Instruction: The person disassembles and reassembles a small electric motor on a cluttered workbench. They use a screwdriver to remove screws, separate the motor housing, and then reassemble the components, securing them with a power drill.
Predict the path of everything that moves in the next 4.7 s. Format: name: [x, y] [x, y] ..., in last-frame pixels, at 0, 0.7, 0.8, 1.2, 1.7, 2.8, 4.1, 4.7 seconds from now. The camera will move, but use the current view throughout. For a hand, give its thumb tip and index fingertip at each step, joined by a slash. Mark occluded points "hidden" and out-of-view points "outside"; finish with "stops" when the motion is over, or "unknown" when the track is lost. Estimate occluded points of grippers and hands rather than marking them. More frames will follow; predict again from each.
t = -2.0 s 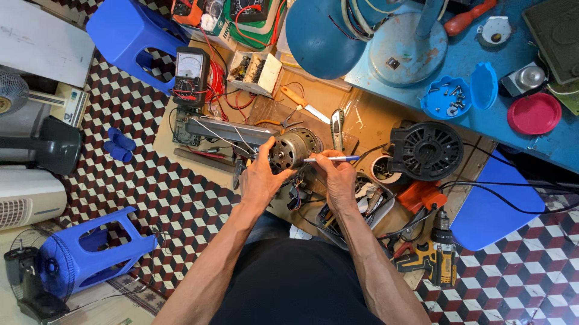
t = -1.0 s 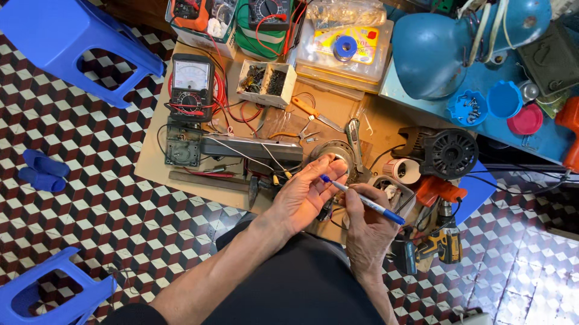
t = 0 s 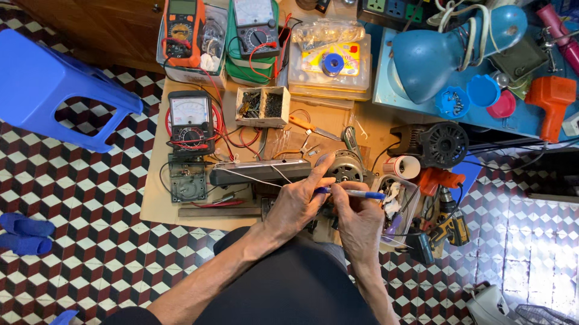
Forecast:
blue and white marker pen: [351, 192] [331, 211] [329, 204] [310, 125] [299, 121] stops
small metal electric motor: [344, 171] [344, 171] [344, 171] [344, 171] [346, 185] [343, 181] [350, 186] [346, 176]
left hand: [325, 196]/[328, 152] [312, 220]/[311, 212] [314, 208]/[319, 200] [324, 138]/[315, 115] [334, 207]/[340, 165] [335, 202]/[321, 165] [343, 198]/[328, 164] [338, 190]/[321, 150]
right hand: [336, 190]/[336, 189] [321, 207]/[316, 209] [326, 213]/[324, 203] [365, 215]/[363, 207] [359, 184]/[350, 179] [357, 192]/[353, 182] [408, 261]/[405, 257] [415, 226]/[415, 238]

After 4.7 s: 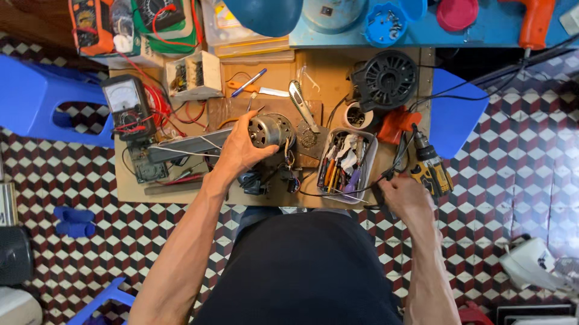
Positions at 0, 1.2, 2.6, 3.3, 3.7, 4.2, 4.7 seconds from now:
small metal electric motor: [269, 132] [253, 120] stops
green and silver utility knife: [303, 106] [303, 106] [290, 95] [300, 81] [332, 116] [306, 135] [301, 130]
left hand: [277, 149]/[255, 108] [277, 132]/[246, 100] [279, 141]/[245, 116] [281, 138]/[249, 114] [277, 138]/[246, 112] stops
right hand: [379, 177]/[385, 191] [259, 144]/[249, 93] [291, 103]/[301, 94] [292, 92]/[305, 85] [356, 119]/[357, 114] [311, 142]/[304, 120] [300, 127]/[298, 119]

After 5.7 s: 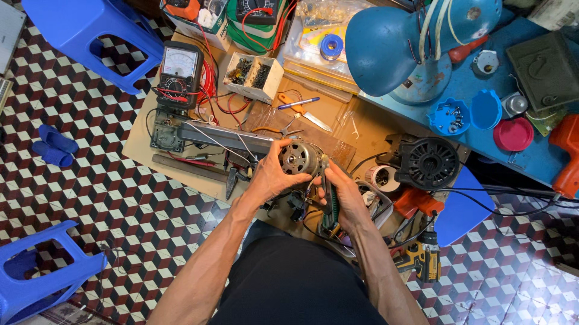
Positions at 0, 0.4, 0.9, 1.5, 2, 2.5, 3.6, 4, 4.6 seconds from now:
right hand: [329, 171]/[328, 159] [327, 171]/[322, 160] [326, 175]/[317, 165] [327, 174]/[317, 168] [324, 176]/[318, 166] [324, 172]/[314, 170] [325, 171]/[312, 171] [322, 171]/[321, 159] [322, 173]/[318, 161]

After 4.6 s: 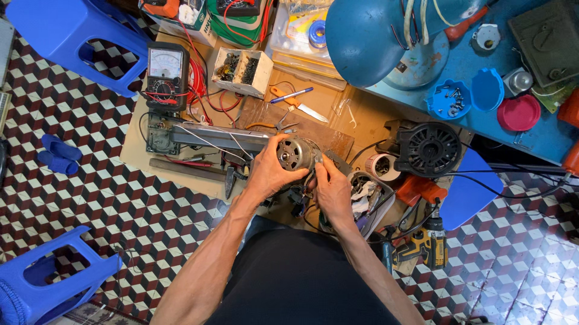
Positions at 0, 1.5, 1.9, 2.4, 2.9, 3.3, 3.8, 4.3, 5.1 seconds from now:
small metal electric motor: [295, 154] [276, 173] [273, 184] [273, 188] [267, 196] [279, 204] [287, 207] [294, 204] [295, 204]
green and silver utility knife: [320, 181] [331, 144] stops
left hand: [306, 172]/[286, 134] [281, 193]/[262, 158] [279, 203]/[259, 171] [283, 211]/[258, 178] [279, 216]/[250, 187] [290, 227]/[263, 188] [272, 204]/[278, 195] [283, 200]/[288, 195] [286, 201]/[290, 195]
right hand: [318, 165]/[314, 153] [321, 163]/[305, 170] [314, 160]/[302, 164] [313, 163]/[315, 151] [321, 164]/[324, 163] [294, 183]/[285, 193] [294, 193]/[297, 195] [297, 186]/[303, 196] [297, 189]/[301, 193]

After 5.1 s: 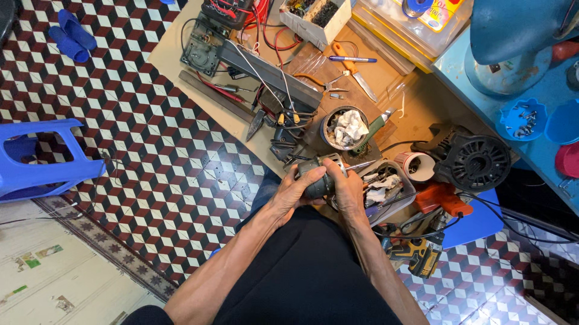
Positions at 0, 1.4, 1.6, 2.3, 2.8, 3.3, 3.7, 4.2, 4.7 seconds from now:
small metal electric motor: [320, 177] [293, 154] [295, 154] [306, 139] [313, 148] [320, 140] [323, 136] [326, 131] [326, 132]
orange-handled knife: [354, 72] [354, 72] [354, 72] [354, 72] [349, 60] [382, 82] [409, 162] [356, 183] [356, 183]
left hand: [318, 170]/[316, 166] [283, 152]/[285, 151] [285, 153]/[286, 152] [297, 134]/[299, 134] [305, 139]/[307, 143] [318, 141]/[310, 134] [319, 130]/[313, 126] [324, 124]/[316, 120] [324, 125]/[316, 120]
right hand: [330, 163]/[327, 169] [333, 166]/[330, 164] [338, 168]/[335, 164] [380, 91]/[378, 94] [345, 62]/[351, 50] [379, 89]/[386, 84] [410, 197]/[409, 157] [359, 207]/[359, 183] [358, 206]/[357, 185]

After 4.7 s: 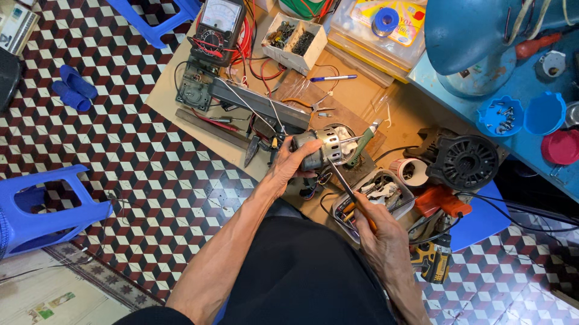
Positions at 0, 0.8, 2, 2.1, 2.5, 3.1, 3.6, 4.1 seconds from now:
left hand: [314, 144]/[307, 139] [315, 144]/[306, 141] [321, 147]/[308, 139] [321, 146]/[307, 139] [322, 147]/[308, 140] stops
right hand: [357, 217]/[354, 197] [358, 222]/[355, 200] [363, 217]/[359, 194] [363, 217]/[359, 196] [363, 219]/[358, 197] [362, 209]/[358, 195] [367, 211]/[363, 192] [358, 204]/[352, 211]

